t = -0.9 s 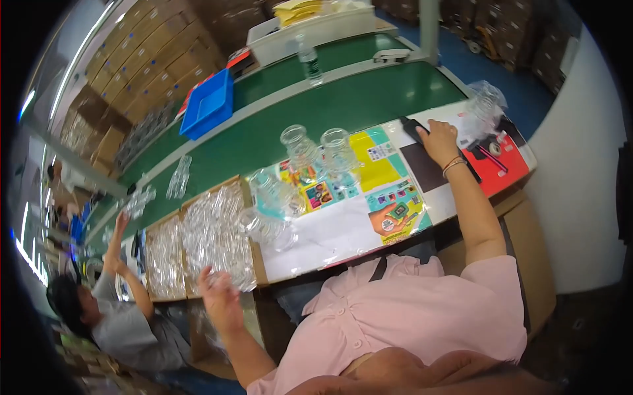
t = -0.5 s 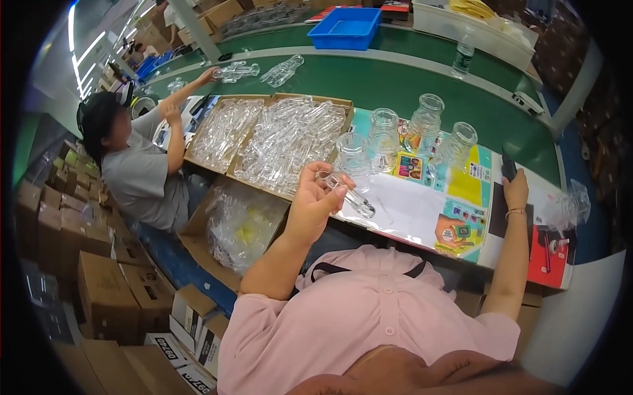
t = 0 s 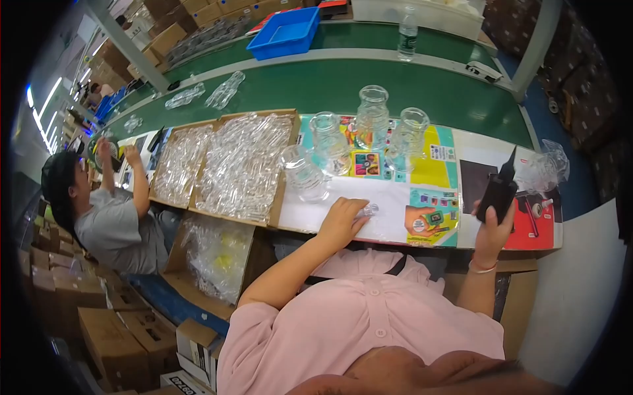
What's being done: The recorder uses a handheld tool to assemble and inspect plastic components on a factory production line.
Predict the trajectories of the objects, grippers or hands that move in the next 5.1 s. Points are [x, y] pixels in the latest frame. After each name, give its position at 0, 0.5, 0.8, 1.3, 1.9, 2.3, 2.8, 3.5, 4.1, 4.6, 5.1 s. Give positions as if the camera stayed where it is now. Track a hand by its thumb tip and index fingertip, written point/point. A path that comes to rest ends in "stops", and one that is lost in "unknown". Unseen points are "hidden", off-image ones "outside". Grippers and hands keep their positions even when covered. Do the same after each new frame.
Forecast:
black glue bottle: [498, 194] [435, 197] [420, 195] [420, 202] [396, 205] [409, 216] [427, 172] [407, 189] [396, 217] [400, 212] [400, 229]
clear plastic stem piece: [364, 210] [356, 211] [359, 211] [360, 212] [354, 213] [349, 220] [344, 203] [351, 206] [351, 207] [349, 209] [337, 216]
left hand: [365, 221]/[367, 201] [342, 220]/[346, 211] [349, 222]/[349, 209] [349, 220]/[350, 209] [349, 222]/[350, 212] [342, 228]/[342, 217] [334, 221]/[329, 200] [344, 227]/[333, 206] [345, 233]/[331, 212] [340, 233]/[332, 217] [337, 233]/[333, 217]
right hand: [493, 205]/[500, 187] [447, 210]/[435, 189] [433, 205]/[417, 199] [428, 215]/[414, 201] [406, 221]/[400, 196] [420, 232]/[422, 198] [446, 167]/[436, 158] [433, 181]/[415, 162] [404, 224]/[411, 187] [406, 215]/[409, 187] [397, 240]/[408, 202]

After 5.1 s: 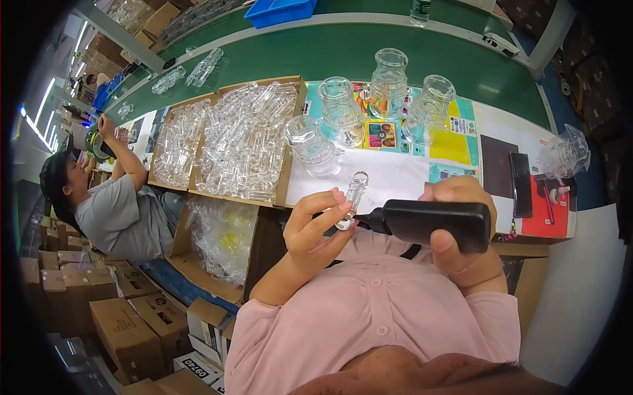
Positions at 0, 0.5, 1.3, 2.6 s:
black glue bottle: [430, 223] [427, 249] [415, 257] [480, 173]
clear plastic stem piece: [352, 200] [354, 222] [350, 224] [300, 177]
left hand: [351, 218]/[348, 203] [353, 231]/[335, 199] [346, 232]/[334, 200] [305, 178]/[296, 170]
right hand: [426, 236]/[441, 191] [418, 273]/[445, 234] [406, 278]/[432, 245] [497, 157]/[488, 166]

